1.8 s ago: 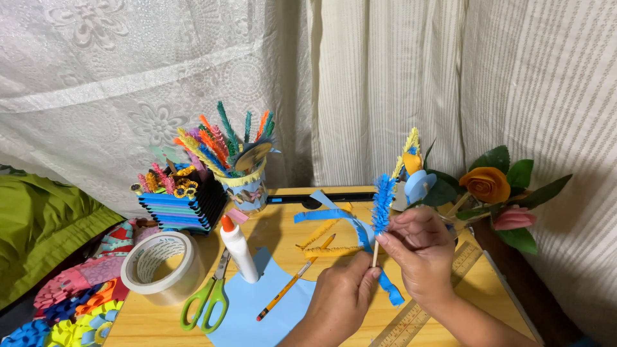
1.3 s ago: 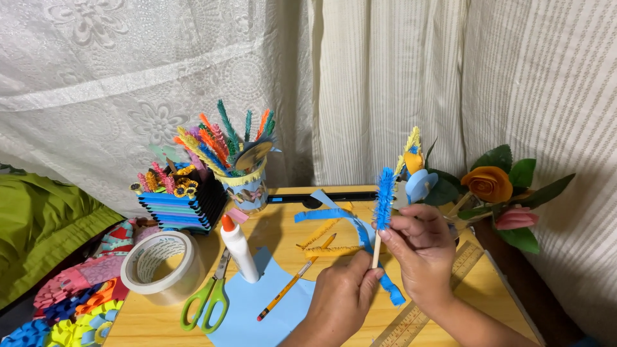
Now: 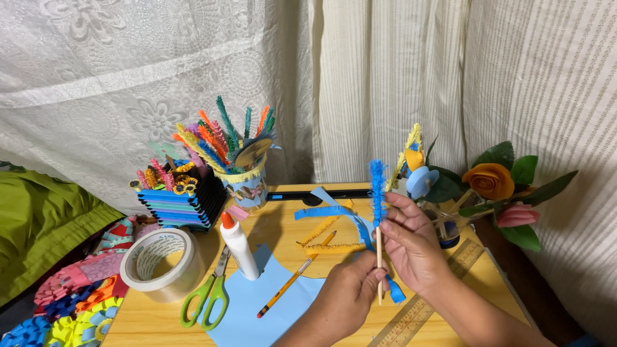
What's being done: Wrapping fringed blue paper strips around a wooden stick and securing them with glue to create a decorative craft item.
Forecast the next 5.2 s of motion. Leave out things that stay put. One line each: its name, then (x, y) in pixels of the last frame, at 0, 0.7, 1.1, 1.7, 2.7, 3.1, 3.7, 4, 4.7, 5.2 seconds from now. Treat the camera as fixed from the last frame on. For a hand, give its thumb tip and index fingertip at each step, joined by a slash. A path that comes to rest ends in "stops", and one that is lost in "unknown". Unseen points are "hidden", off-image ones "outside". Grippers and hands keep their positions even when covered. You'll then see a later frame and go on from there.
left hand: (383, 270)/(383, 281) (378, 267)/(371, 274) (378, 266)/(368, 272) (381, 270)/(367, 277) (393, 277)/(377, 288) (389, 272)/(396, 276) (390, 275)/(396, 277) (387, 276)/(400, 273) (380, 270)/(388, 270) (380, 270)/(386, 270)
right hand: (382, 225)/(387, 196) (381, 226)/(395, 194) (381, 226)/(398, 194) (385, 226)/(406, 190) (390, 221)/(407, 195) (387, 218)/(396, 186) (385, 221)/(396, 188) (385, 221)/(398, 188) (381, 223)/(395, 188) (380, 224)/(393, 191)

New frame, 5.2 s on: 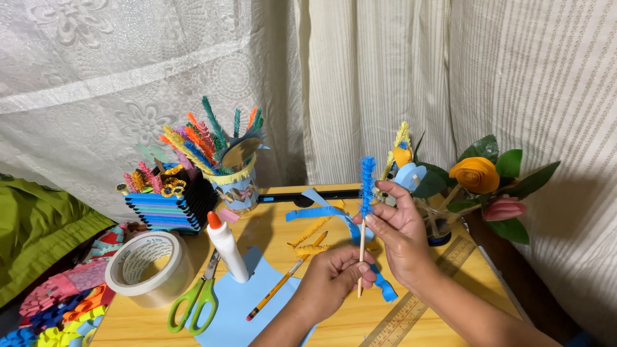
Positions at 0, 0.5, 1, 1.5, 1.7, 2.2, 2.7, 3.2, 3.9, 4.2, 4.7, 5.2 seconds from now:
left hand: (368, 265)/(373, 265) (368, 265)/(369, 266) (368, 264)/(365, 271) (366, 262)/(372, 258) (361, 256)/(364, 253) (367, 262)/(363, 261) (369, 265)/(362, 265) (373, 268)/(369, 265) (370, 266)/(372, 263) (370, 267)/(371, 263) (369, 266)/(368, 266) (362, 258)/(368, 258)
right hand: (366, 218)/(378, 185) (365, 217)/(378, 182) (364, 217)/(386, 175) (371, 210)/(385, 174) (372, 207)/(373, 174) (371, 209)/(354, 197) (368, 212)/(361, 216) (371, 211)/(364, 218) (372, 212)/(357, 211) (372, 212)/(360, 218) (370, 210)/(356, 214) (369, 209)/(350, 201)

